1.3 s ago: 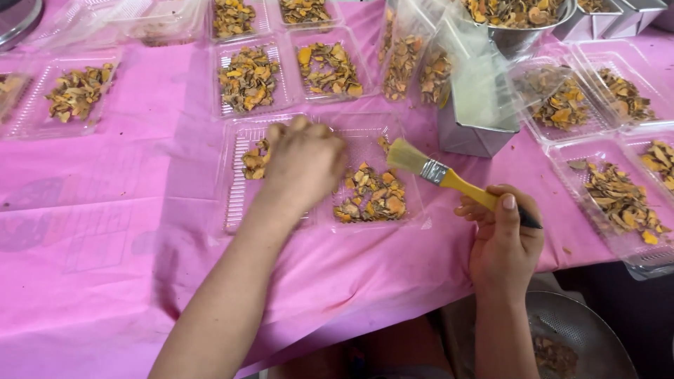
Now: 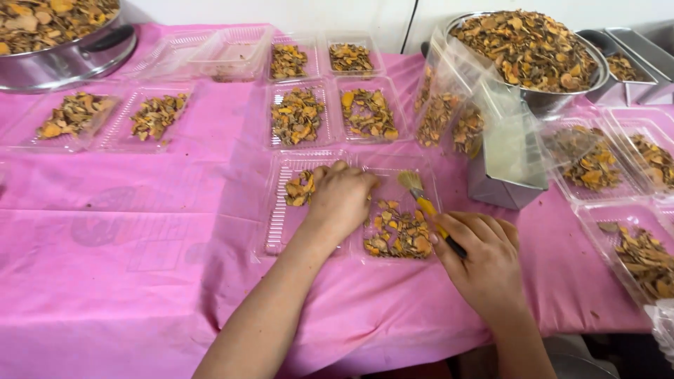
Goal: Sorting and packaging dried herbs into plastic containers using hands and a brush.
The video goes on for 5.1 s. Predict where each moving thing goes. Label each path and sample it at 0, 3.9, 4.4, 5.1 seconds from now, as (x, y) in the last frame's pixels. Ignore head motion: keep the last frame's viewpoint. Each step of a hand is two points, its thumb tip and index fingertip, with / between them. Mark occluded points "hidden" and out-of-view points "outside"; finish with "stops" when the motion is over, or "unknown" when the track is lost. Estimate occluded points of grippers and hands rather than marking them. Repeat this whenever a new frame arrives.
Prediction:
yellow-handled brush: (431, 212) (426, 238) stops
clear clamshell container of dried herbs: hidden (106, 100) (106, 111) (98, 114)
left hand: (362, 200)/(373, 193) (72, 115)/(97, 118) (68, 105)/(52, 127) (333, 147)/(331, 134)

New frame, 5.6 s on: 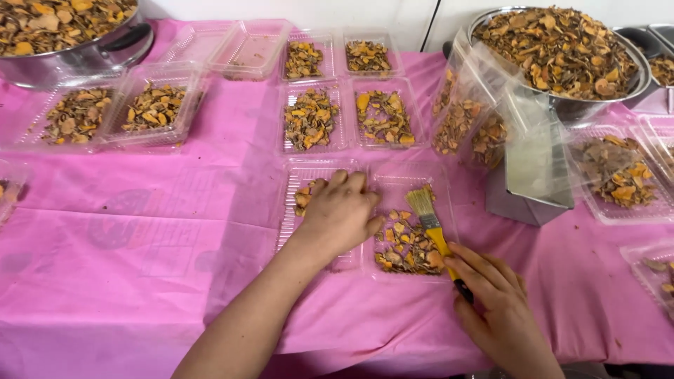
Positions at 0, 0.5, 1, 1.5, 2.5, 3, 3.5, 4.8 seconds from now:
yellow-handled brush: (439, 242) (473, 222) (459, 233) (505, 233) (479, 234) (476, 239) (461, 242) (481, 253)
left hand: (383, 224)/(371, 205) (377, 230)/(369, 222) (373, 235)/(375, 240) (396, 197)/(409, 191) (376, 235)/(361, 214) (376, 230)/(374, 232) (384, 196)/(391, 194) (386, 202)/(395, 199)
right hand: (461, 298)/(447, 260) (508, 261)/(509, 239) (499, 268)/(499, 249) (576, 287)/(570, 276) (542, 261)/(533, 256) (533, 259)/(543, 243) (503, 301)/(508, 282) (515, 312)/(519, 292)

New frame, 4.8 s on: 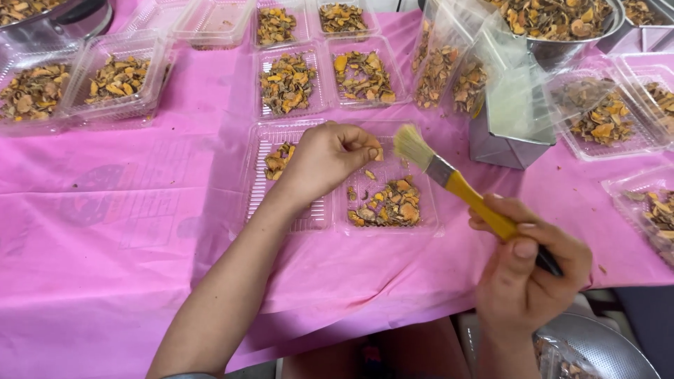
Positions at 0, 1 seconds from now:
left hand: (372, 156)/(381, 152) (385, 162)/(389, 162)
right hand: (509, 240)/(512, 224) (539, 219)/(543, 206)

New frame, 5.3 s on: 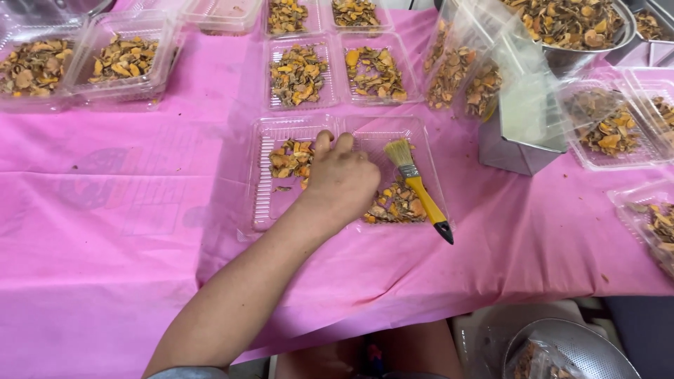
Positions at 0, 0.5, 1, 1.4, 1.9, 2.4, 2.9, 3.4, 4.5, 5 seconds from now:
yellow-handled brush: (419, 189) (419, 189) (419, 189) (419, 189) (417, 189) (492, 161) (431, 164) (486, 186) (497, 191) (494, 191)
dried orange herb slice: hidden hidden hidden hidden (380, 131) (372, 131) (366, 105) hidden hidden hidden
left hand: (362, 183)/(361, 181) (362, 185)/(358, 181) (361, 187)/(356, 181) (359, 177)/(358, 175) (380, 131)/(383, 131) (371, 130)/(377, 125) (364, 106)/(370, 104) (387, 199)/(380, 183) (340, 146)/(331, 148) (385, 155)/(383, 156)

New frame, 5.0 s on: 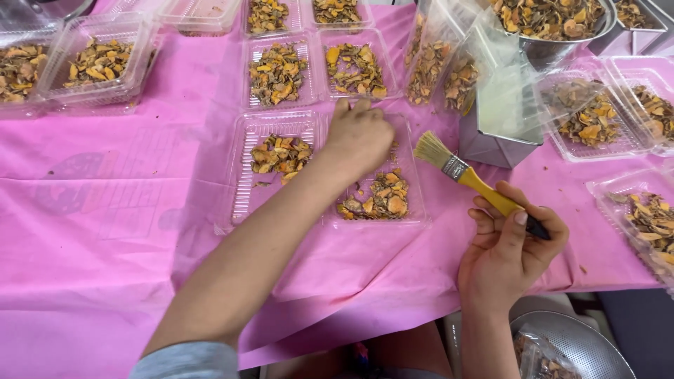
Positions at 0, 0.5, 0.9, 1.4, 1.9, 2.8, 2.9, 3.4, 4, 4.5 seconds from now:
yellow-handled brush: (479, 185) (471, 185) (467, 179) (454, 177) (456, 166) (458, 188) (455, 189) (465, 195) (468, 198) (463, 199)
dried orange herb slice: (390, 140) (388, 141) (369, 139) (369, 139) (360, 126) hidden hidden hidden hidden hidden
dried orange herb slice: hidden hidden hidden hidden hidden hidden hidden (376, 142) (316, 127) hidden
left hand: (373, 152)/(371, 153) (380, 148)/(386, 144) (369, 140)/(376, 129) (369, 141)/(381, 120) (358, 132)/(374, 102) (360, 209)/(346, 196) (364, 185)/(352, 192) (369, 135)/(368, 146) (316, 127)/(316, 136) (350, 209)/(346, 200)
right hand: (520, 213)/(533, 210) (508, 215)/(524, 212) (492, 208)/(502, 203) (502, 217)/(525, 212) (479, 202)/(486, 197) (505, 207)/(517, 203) (499, 208)/(512, 204) (494, 242)/(510, 239) (508, 229)/(527, 223) (507, 229)/(526, 223)

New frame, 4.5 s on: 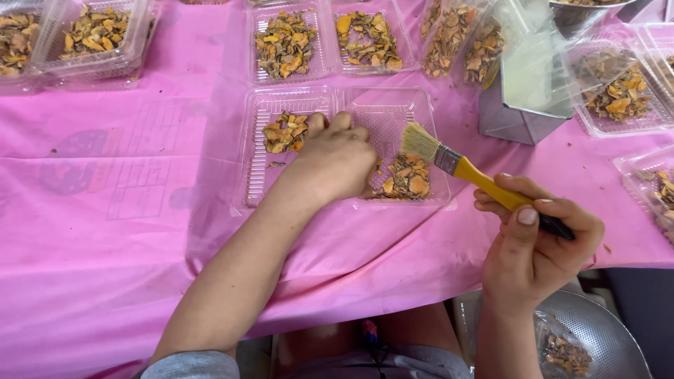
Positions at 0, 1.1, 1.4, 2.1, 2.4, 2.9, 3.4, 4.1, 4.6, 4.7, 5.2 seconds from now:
yellow-handled brush: (480, 180) (478, 182) (480, 184) (448, 182) (490, 179) (503, 184) (487, 183) (500, 177) (472, 166) (489, 165) (493, 177)
round dried orange herb slice: (418, 186) (418, 186) (418, 186) (418, 186) (418, 186) (414, 165) (398, 137) (403, 131) (379, 103) (333, 102) hidden
left hand: (359, 191)/(355, 182) (327, 151)/(329, 147) (360, 190)/(356, 173) (380, 120)/(390, 116) (352, 134)/(346, 139) (407, 167)/(395, 171) (387, 133)/(399, 135) (394, 132)/(398, 128) (371, 105)/(375, 101) (336, 101)/(334, 103) (382, 144)/(370, 148)
right hand: (530, 211)/(551, 205) (520, 211)/(539, 206) (529, 215)/(548, 209) (497, 221)/(514, 210) (538, 212)/(555, 207) (555, 225)/(578, 218) (531, 217)/(553, 214) (548, 217)/(574, 209) (504, 199)/(522, 194) (528, 198)/(548, 194) (544, 212)/(567, 207)

